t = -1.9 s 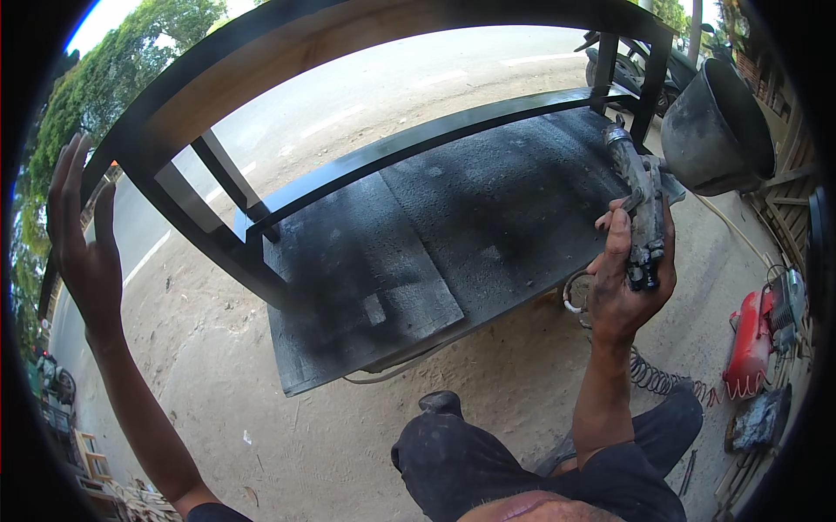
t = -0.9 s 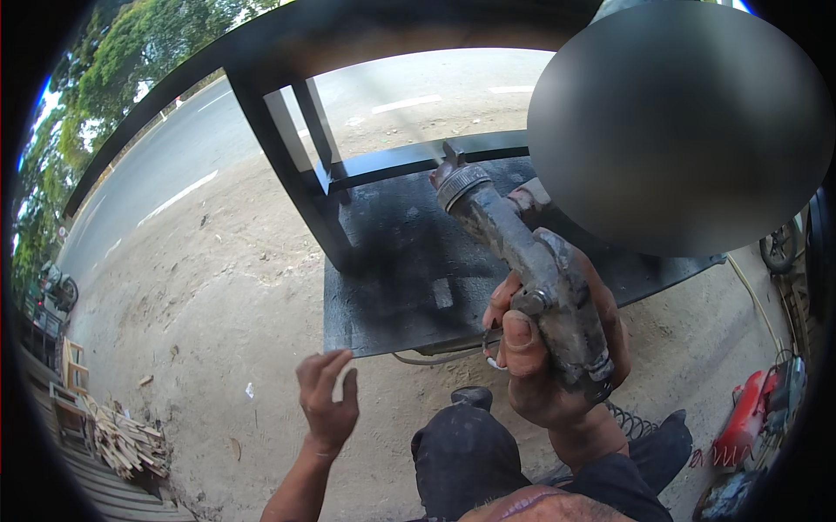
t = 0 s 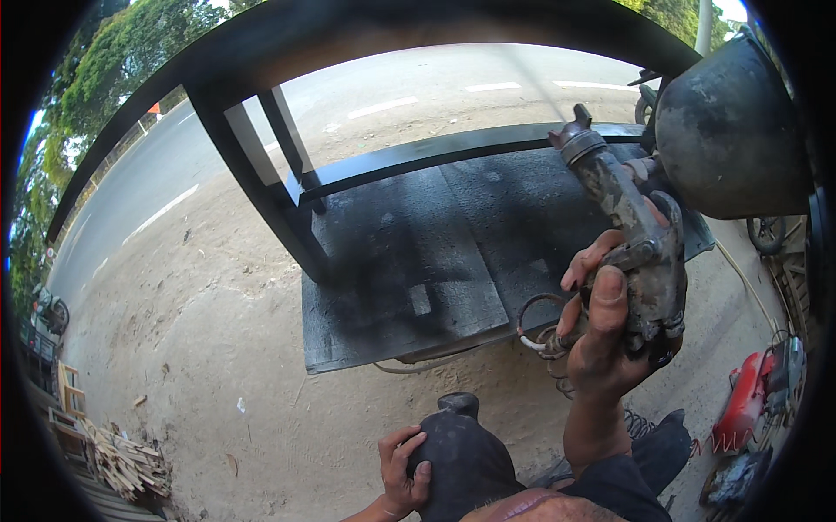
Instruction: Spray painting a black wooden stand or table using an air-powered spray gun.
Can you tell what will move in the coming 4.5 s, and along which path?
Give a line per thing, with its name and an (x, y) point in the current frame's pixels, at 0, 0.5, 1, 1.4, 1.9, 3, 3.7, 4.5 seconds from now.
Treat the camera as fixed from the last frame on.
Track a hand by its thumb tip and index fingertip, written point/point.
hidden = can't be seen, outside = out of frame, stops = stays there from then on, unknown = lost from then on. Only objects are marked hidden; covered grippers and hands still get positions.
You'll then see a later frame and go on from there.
metal spray gun with black cup: (634, 215) (731, 224) (692, 222) (601, 236) (425, 281) (740, 245) (683, 255) (425, 312)
left hand: (432, 460)/(421, 436) (440, 456)/(429, 432) (440, 454)/(432, 429) (438, 455)/(428, 430) (439, 452)/(429, 427) (451, 432)/(447, 408) (446, 428)/(441, 405) (421, 432)/(416, 411)
right hand: (611, 273)/(637, 201) (714, 241)/(706, 230) (680, 247)/(682, 219) (575, 294)/(610, 223) (420, 354)/(438, 243) (725, 275)/(723, 257) (672, 307)/(693, 248) (435, 369)/(439, 287)

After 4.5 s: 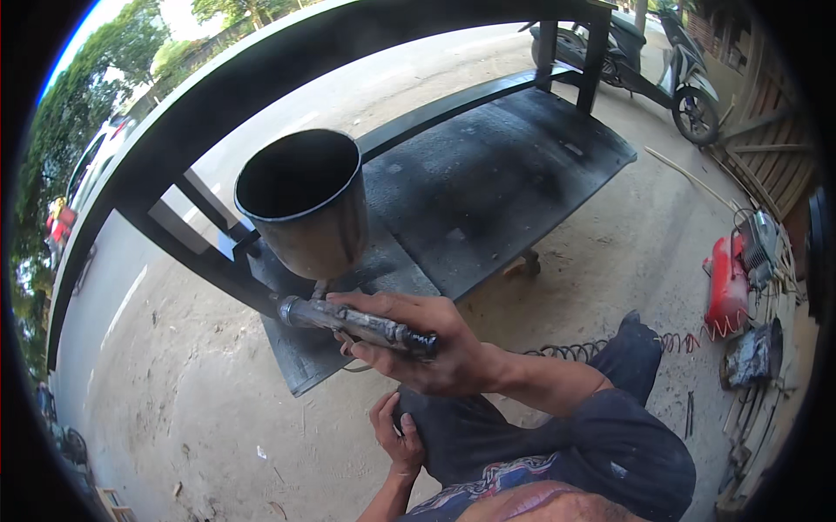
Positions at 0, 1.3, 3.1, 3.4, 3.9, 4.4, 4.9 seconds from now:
metal spray gun with black cup: (337, 313) (608, 235) hidden hidden hidden hidden outside
long plywood board: hidden hidden (396, 79) (132, 149) (272, 339) (188, 249) (127, 329)
left hand: (407, 414)/(396, 397) (422, 389)/(412, 375) (172, 480)/(230, 467) (133, 386)/(184, 397) (266, 438)/(306, 430) (281, 348)/(336, 367) (231, 500)/(239, 476)
right hand: (362, 354)/(340, 291) (602, 257)/(604, 232) unknown

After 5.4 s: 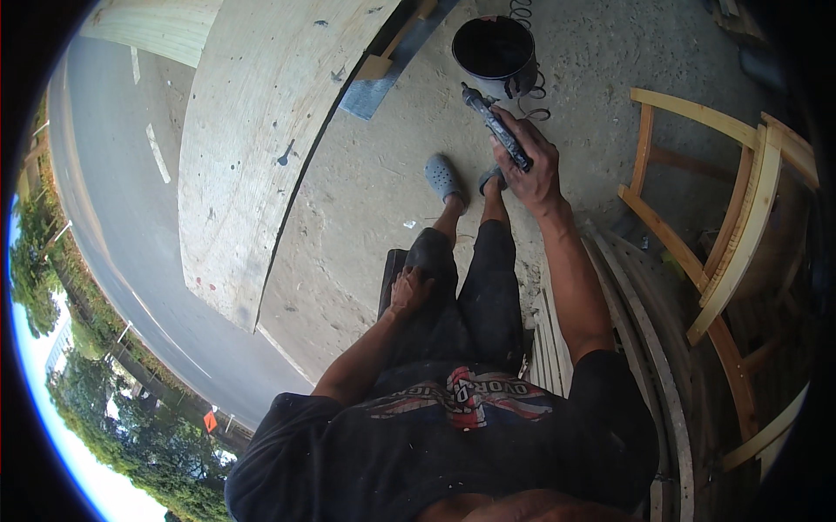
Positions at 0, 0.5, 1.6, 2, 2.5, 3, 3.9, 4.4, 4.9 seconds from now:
metal spray gun with black cup: (496, 123) (481, 132) (498, 117) (477, 140) (474, 110) (480, 118) (478, 119) (501, 171) (486, 152)
right hand: (497, 139)/(497, 108) (486, 152)/(483, 123) (494, 131)/(499, 103) (478, 156)/(480, 127) (470, 126)/(476, 99) (475, 132)/(482, 106) (474, 137)/(482, 106) (478, 174)/(486, 150) (470, 158)/(489, 126)

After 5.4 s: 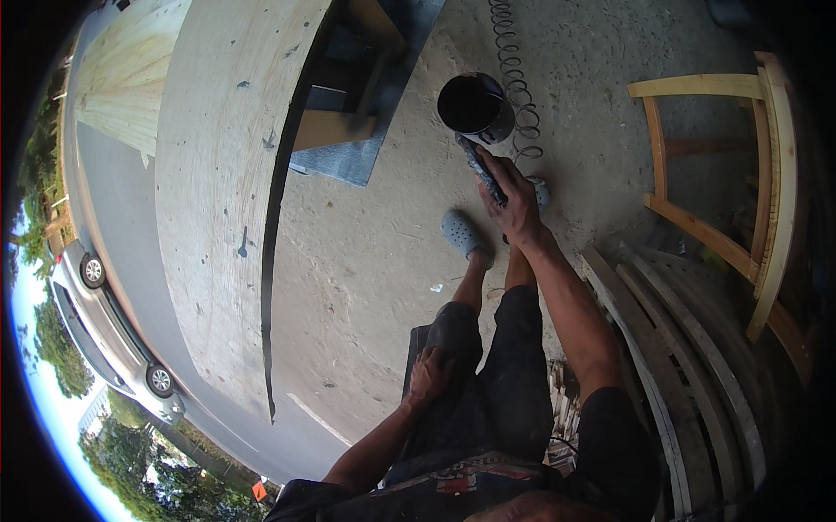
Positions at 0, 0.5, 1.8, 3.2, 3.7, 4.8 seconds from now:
metal spray gun with black cup: (479, 159) (482, 165) (487, 142) (541, 29) outside (510, 28)
left hand: (451, 362)/(445, 349) (454, 361)/(447, 350) (453, 360)/(446, 350) (537, 304)/(518, 296) (536, 294)/(515, 285) (443, 200)/(430, 206)
right hand: (482, 181)/(481, 150) (482, 185)/(483, 143) (490, 166)/(491, 127) (560, 49)/(536, 17) (625, 17)/outside (523, 53)/(503, 21)

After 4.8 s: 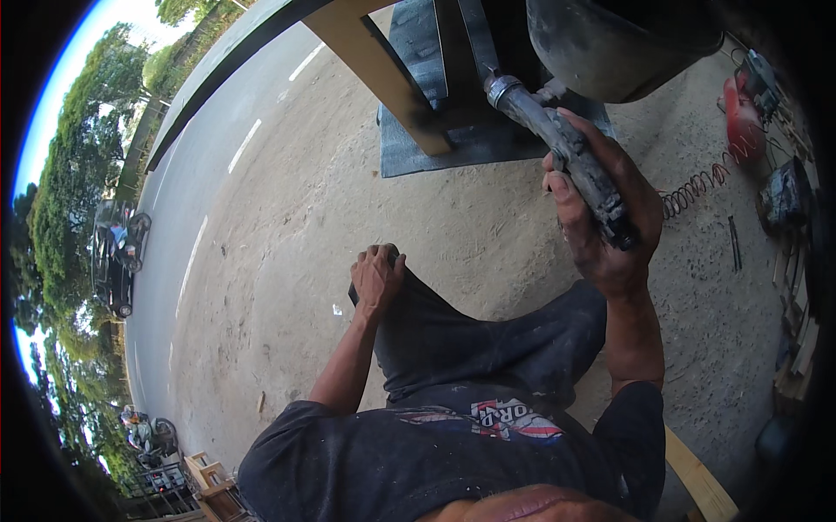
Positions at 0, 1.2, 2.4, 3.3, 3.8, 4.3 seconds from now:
metal spray gun with black cup: (564, 137) (539, 230) (538, 154) (522, 259) (552, 261) (532, 238)
left hand: (402, 259)/(391, 250) (377, 282)/(359, 269) unknown
right hand: (551, 180)/(563, 119) (540, 247)/(538, 214) (534, 206)/(547, 136) (524, 280)/(521, 243) (552, 282)/(558, 256) (517, 266)/(542, 229)

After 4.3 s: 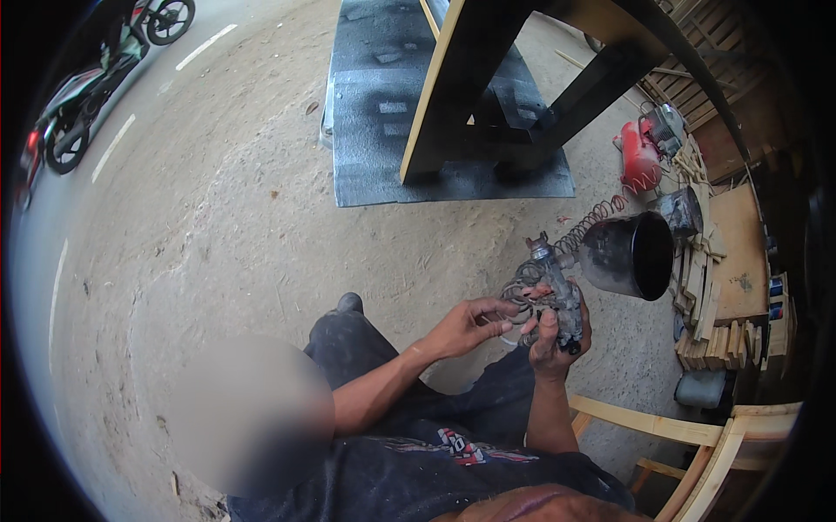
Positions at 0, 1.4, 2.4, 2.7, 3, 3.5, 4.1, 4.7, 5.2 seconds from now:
metal spray gun with black cup: (562, 284) (568, 281) (580, 288) (565, 297) (608, 278) (655, 285) (609, 281) (564, 290) (626, 311)
left hand: (510, 327)/(514, 312) (463, 306)/(465, 296) (460, 307)/(464, 301) (462, 306)/(465, 301) (458, 307)/(462, 304) (455, 310)/(458, 306) (456, 323)/(461, 317) (432, 309)/(433, 300) (344, 199)/(318, 182)
right hand: (550, 312)/(568, 276) (538, 307)/(569, 276) (556, 319)/(598, 280) (527, 337)/(576, 286) (579, 301)/(612, 274) (633, 293)/(647, 277) (576, 311)/(605, 273) (532, 328)/(574, 275) (607, 329)/(626, 301)

